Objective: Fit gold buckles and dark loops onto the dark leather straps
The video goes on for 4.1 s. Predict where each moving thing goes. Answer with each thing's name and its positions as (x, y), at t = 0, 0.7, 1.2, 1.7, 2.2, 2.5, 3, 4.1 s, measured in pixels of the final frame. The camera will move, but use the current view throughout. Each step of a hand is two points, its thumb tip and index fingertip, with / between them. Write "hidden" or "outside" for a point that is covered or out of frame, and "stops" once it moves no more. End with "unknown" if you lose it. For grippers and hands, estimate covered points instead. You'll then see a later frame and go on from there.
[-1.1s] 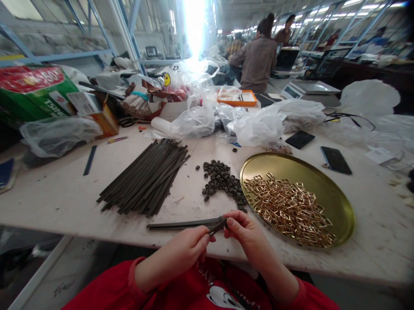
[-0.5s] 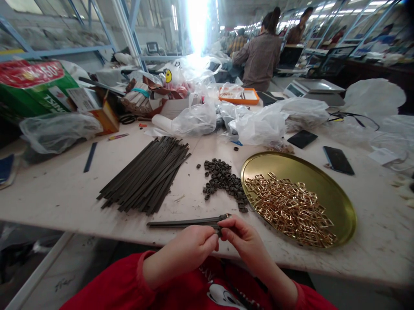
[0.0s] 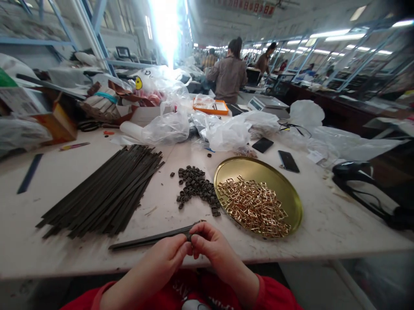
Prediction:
dark leather strap: (188, 239) (191, 218) (190, 218) (171, 223) (173, 223) (175, 226) (178, 229) (177, 230)
gold buckle: hidden hidden hidden (185, 225) (183, 229) (183, 229) (187, 232) (186, 238)
left hand: (191, 245)/(190, 259) (188, 225)/(183, 236) (188, 227)/(187, 234) (184, 224)/(182, 230) (182, 228)/(179, 234) (184, 230)/(182, 236) (186, 231)/(185, 237) (187, 234)/(183, 241)
right hand: (195, 237)/(195, 235) (223, 186)/(220, 186) (223, 183)/(220, 184) (184, 230)/(185, 220) (184, 227)/(184, 228) (182, 228)/(184, 231) (189, 224)/(188, 232) (184, 235)/(187, 239)

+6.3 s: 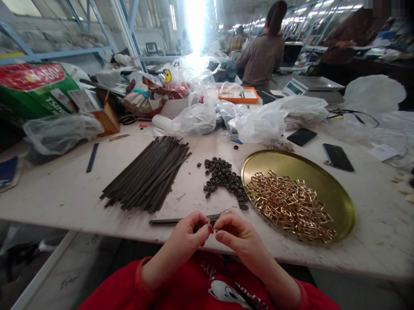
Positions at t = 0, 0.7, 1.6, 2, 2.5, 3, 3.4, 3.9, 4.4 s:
dark leather strap: (199, 227) (202, 228) (215, 226) (214, 232) (197, 208) (202, 207) (209, 216) (209, 216) (213, 218)
gold buckle: (212, 227) (214, 224) (221, 221) hidden hidden hidden hidden hidden hidden
small dark loop: hidden hidden hidden hidden (205, 196) (211, 201) (212, 215) (213, 213) (213, 216)
left hand: (214, 226)/(207, 231) (215, 227)/(213, 235) (211, 226)/(213, 232) (216, 234)/(223, 221) (201, 208)/(200, 216) (204, 209)/(203, 217) (208, 219)/(206, 231) (210, 218)/(213, 222) (206, 217)/(209, 208)
right hand: (215, 233)/(216, 231) (220, 225)/(218, 223) (224, 225)/(222, 218) (220, 223)/(218, 214) (209, 197)/(206, 198) (212, 206)/(211, 202) (215, 220)/(210, 212) (214, 218)/(212, 208) (222, 213)/(223, 197)

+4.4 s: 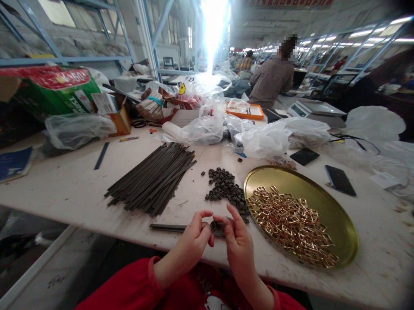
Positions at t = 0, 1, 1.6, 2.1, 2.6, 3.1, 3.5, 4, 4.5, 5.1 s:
dark leather strap: (215, 227) (217, 236) (215, 248) (218, 251) (221, 251) (220, 259) (222, 256) (178, 214) (193, 214) (190, 212)
gold buckle: hidden (226, 237) (224, 248) (229, 249) (234, 250) (230, 256) hidden hidden hidden (226, 217)
small dark loop: (215, 226) (219, 235) (219, 243) (220, 251) (223, 250) (220, 259) (222, 255) (219, 232) (217, 217) (219, 216)
dark leather strap: hidden hidden hidden hidden hidden hidden hidden hidden (183, 172) (209, 223)
left hand: (208, 226)/(212, 217) (219, 242)/(214, 242) (214, 254)/(211, 251) (215, 252)/(214, 248) (224, 252)/(216, 251) (225, 260)/(220, 259) (221, 260)/(219, 276) (207, 216)/(207, 220) (180, 173)/(178, 173) (204, 227)/(207, 226)
right hand: (225, 223)/(226, 207) (216, 241)/(217, 232) (217, 249)/(216, 248) (222, 247)/(219, 249) (224, 246)/(222, 248) (224, 258)/(221, 259) (225, 256)/(216, 249) (223, 219)/(218, 215) (221, 225)/(220, 214) (248, 223)/(245, 219)

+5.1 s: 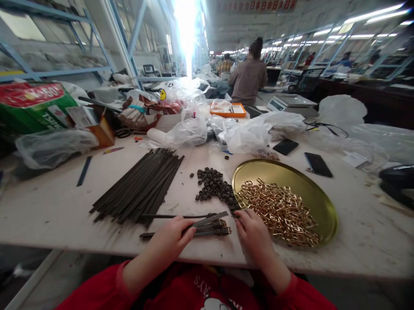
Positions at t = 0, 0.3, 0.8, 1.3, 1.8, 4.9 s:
small dark loop: (235, 214) (234, 214) (232, 218) (225, 221) (230, 218) hidden
left hand: (194, 228)/(198, 226) (193, 236)/(197, 231) (195, 237)/(199, 233) (198, 236)/(205, 230) (197, 236)/(203, 231) (42, 226)/(55, 215)
right hand: (238, 218)/(235, 214) (237, 217)/(236, 218) (234, 218)/(232, 213) (226, 220)/(225, 216) (231, 218)/(231, 222) unknown

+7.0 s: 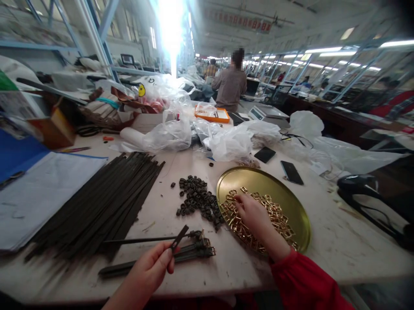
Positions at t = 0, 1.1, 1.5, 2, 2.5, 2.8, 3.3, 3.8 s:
dark leather strap: (177, 240) (186, 235) (179, 238) (176, 245) (183, 246) (182, 255) (191, 253) (189, 264)
gold buckle: (235, 198) (200, 237) (189, 245) (187, 247) (186, 247) (198, 244) (191, 258) (185, 270)
left hand: (177, 250)/(177, 261) (192, 243)/(190, 253) (188, 244)/(182, 256) (185, 248)/(183, 260) (184, 251)/(184, 265) (177, 261)/(175, 279) (186, 269)/(186, 283) (185, 271)/(175, 288)
right hand: (234, 202)/(232, 200) (205, 229)/(200, 229) (186, 253)/(186, 240) (185, 252)/(185, 244) (189, 250)/(189, 243) (200, 246)/(198, 234) (193, 257)/(192, 258) (196, 268)/(189, 253)

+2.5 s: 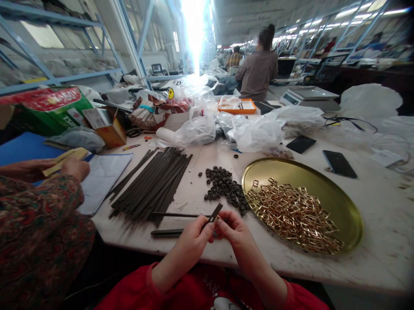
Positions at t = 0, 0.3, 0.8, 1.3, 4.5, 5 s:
dark leather strap: (212, 218) (211, 223) (218, 222) (216, 230) (216, 235) (219, 238)
gold buckle: (214, 219) (224, 217) (218, 226) (214, 234) (217, 233) hidden
left hand: (212, 221)/(213, 232) (207, 226)/(206, 240) (214, 233)/(215, 244) (213, 235)/(206, 246) (215, 246)/(214, 219) unknown
right hand: (217, 220)/(217, 217) (226, 217)/(224, 210) (220, 224)/(219, 227) (223, 234)/(216, 223) unknown

